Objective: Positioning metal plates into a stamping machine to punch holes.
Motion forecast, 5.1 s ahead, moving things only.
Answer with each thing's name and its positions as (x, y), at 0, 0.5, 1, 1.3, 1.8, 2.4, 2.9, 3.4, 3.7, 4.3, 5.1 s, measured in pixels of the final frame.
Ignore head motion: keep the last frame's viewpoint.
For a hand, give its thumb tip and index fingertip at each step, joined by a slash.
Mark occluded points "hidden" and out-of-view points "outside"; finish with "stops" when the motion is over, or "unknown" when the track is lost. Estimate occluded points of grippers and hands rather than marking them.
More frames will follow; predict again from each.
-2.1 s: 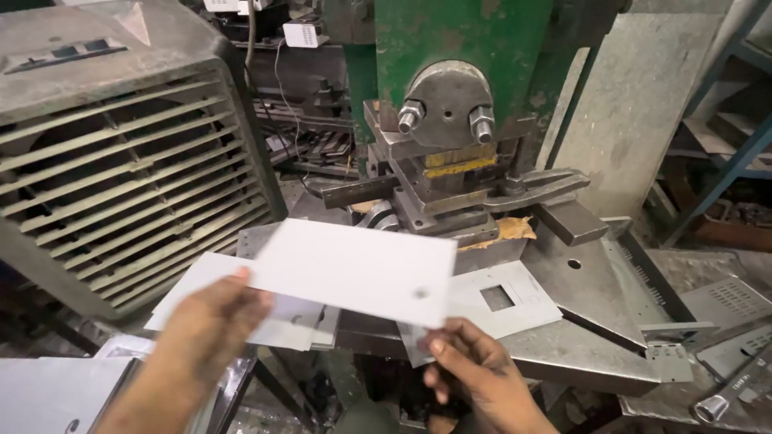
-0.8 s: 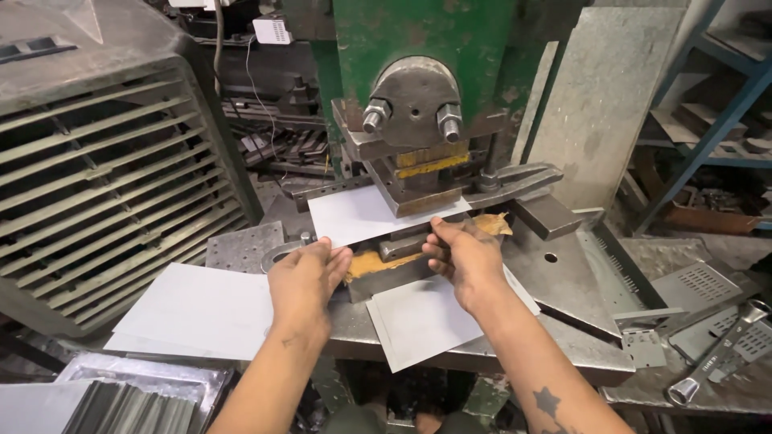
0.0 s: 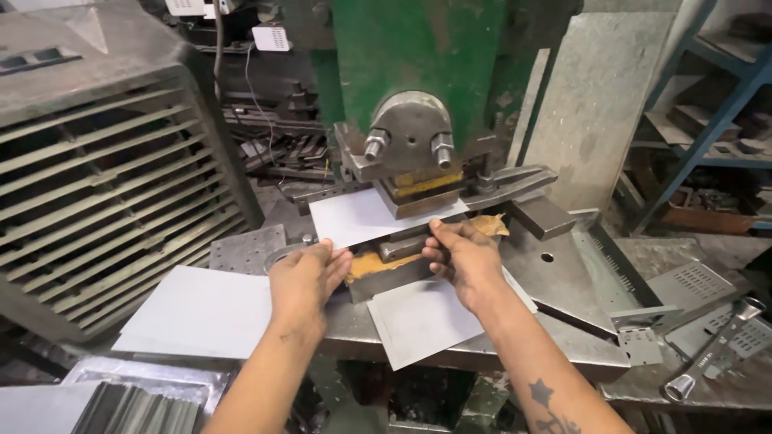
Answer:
light gray metal plate: (384, 216) (384, 217) (443, 305) (443, 309) (443, 308) stops
light gray metal plate: (205, 311) (205, 311) (205, 311) (205, 311) (205, 311) (205, 311) (217, 320) (323, 283) (392, 233) (370, 213) (382, 207)
left hand: (323, 246)/(332, 247) (328, 244)/(335, 246) (395, 346)/(379, 340) (385, 368)/(355, 353) (414, 357)/(405, 347) (276, 336)/(280, 322) (133, 347)/(126, 348) (209, 322)/(230, 326) (317, 267)/(332, 270) (313, 262)/(324, 260) (324, 257)/(334, 255)
right hand: (436, 223)/(438, 231) (438, 216)/(434, 220) (494, 318)/(490, 327) (524, 297)/(543, 282) (515, 313)/(515, 279) (533, 330)/(539, 291) (531, 335)/(534, 296) (458, 336)/(451, 317) (446, 264)/(441, 265) (423, 235)/(422, 241) (434, 232)/(435, 243)

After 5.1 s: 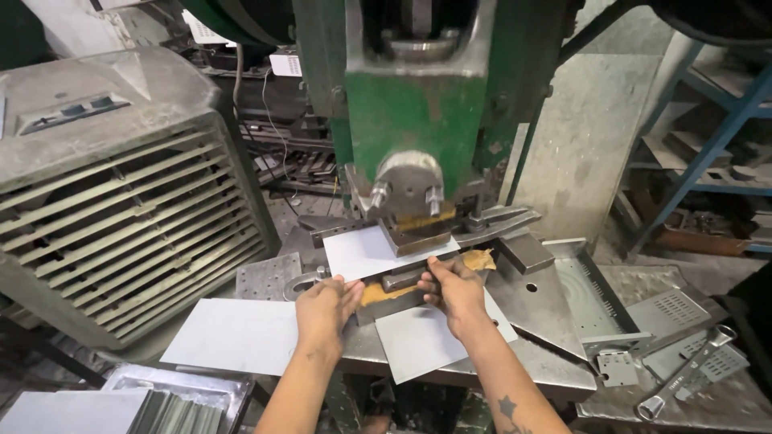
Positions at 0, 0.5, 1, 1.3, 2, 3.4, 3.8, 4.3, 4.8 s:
light gray metal plate: (386, 248) (387, 248) (447, 334) (450, 330) (430, 339) stops
light gray metal plate: (238, 335) (238, 335) (238, 335) (248, 336) (266, 309) (386, 252) stops
left hand: (336, 281)/(345, 278) (341, 273)/(345, 269) (378, 376)/(378, 376) (240, 324)/(222, 308) (175, 300)/(188, 297) (335, 286)/(343, 282) stops
right hand: (432, 259)/(432, 268) (436, 256)/(433, 259) (486, 334)/(489, 330) (486, 343)/(493, 346) (452, 353)/(445, 369) (433, 261)/(435, 268) (433, 263)/(435, 267) (433, 264)/(435, 268) (426, 262)/(422, 267)

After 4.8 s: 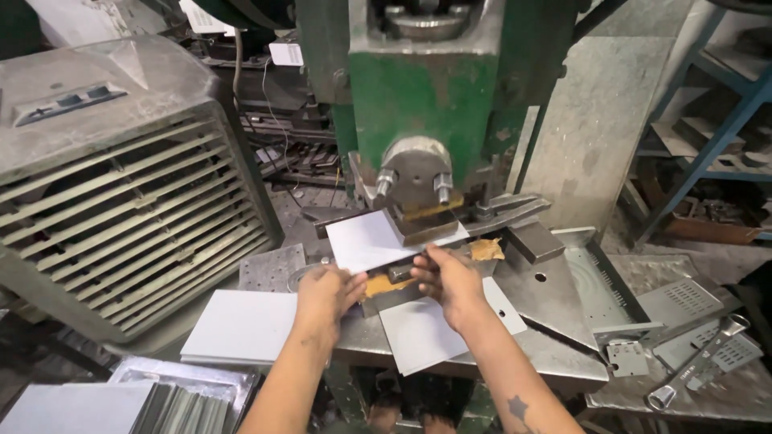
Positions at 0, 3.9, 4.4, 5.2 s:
light gray metal plate: (392, 239) (434, 328) stops
light gray metal plate: (245, 325) (263, 327) (256, 325) (385, 275)
left hand: (342, 270)/(350, 270) (222, 315)/(195, 315) (197, 313)/(191, 326) (325, 288)/(332, 287)
right hand: (434, 249)/(430, 254) (614, 300)/(592, 298) (489, 429)/(494, 378) (437, 295)/(431, 295)

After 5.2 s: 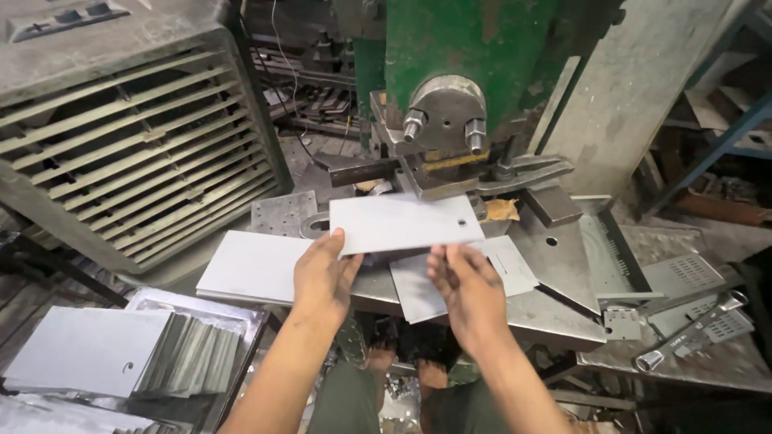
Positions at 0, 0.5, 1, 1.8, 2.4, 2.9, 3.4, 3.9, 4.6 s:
light gray metal plate: (405, 223) (400, 194) (406, 191) (422, 188) (424, 186) (426, 184) (422, 185) (456, 221) (468, 270)
left hand: (338, 233)/(344, 233) (351, 217)/(354, 214) (339, 219)/(344, 219) (338, 219)/(340, 219) (343, 216)/(348, 218) (346, 216)/(349, 218) (346, 215)/(351, 217) (386, 272)/(390, 277) (188, 273)/(192, 277)
right hand: (455, 248)/(447, 249) (440, 209)/(438, 211) (439, 208)/(440, 214) (442, 209)/(442, 214) (446, 207)/(449, 213) (451, 207)/(452, 211) (450, 207)/(454, 214) (462, 237)/(460, 235) (488, 295)/(484, 313)

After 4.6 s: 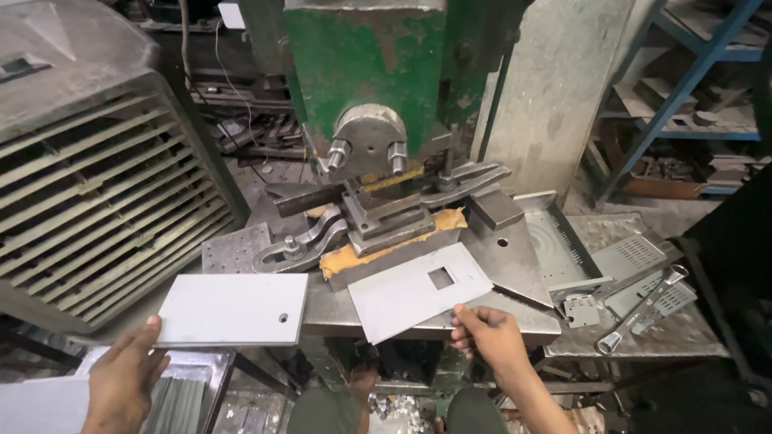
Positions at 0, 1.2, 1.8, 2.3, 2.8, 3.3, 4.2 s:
light gray metal plate: (229, 309) (226, 310) (302, 287) (366, 218) stops
left hand: (151, 324)/(157, 326) (164, 378)/(171, 372) (219, 342)/(226, 343) (306, 254)/(322, 254) (308, 253)/(317, 252) (307, 252)/(317, 251) (315, 249)/(322, 250)
right hand: (458, 307)/(457, 326) (416, 335)/(411, 350) (401, 331)/(393, 335) (409, 232)/(408, 233) stops

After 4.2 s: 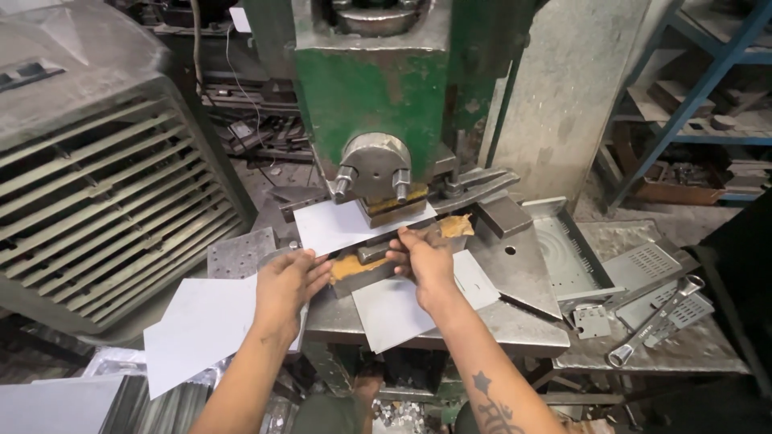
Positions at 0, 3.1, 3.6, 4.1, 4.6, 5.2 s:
light gray metal plate: (359, 221) (399, 317) stops
light gray metal plate: (211, 333) (211, 333) (211, 333) (211, 333) (242, 311) (342, 236)

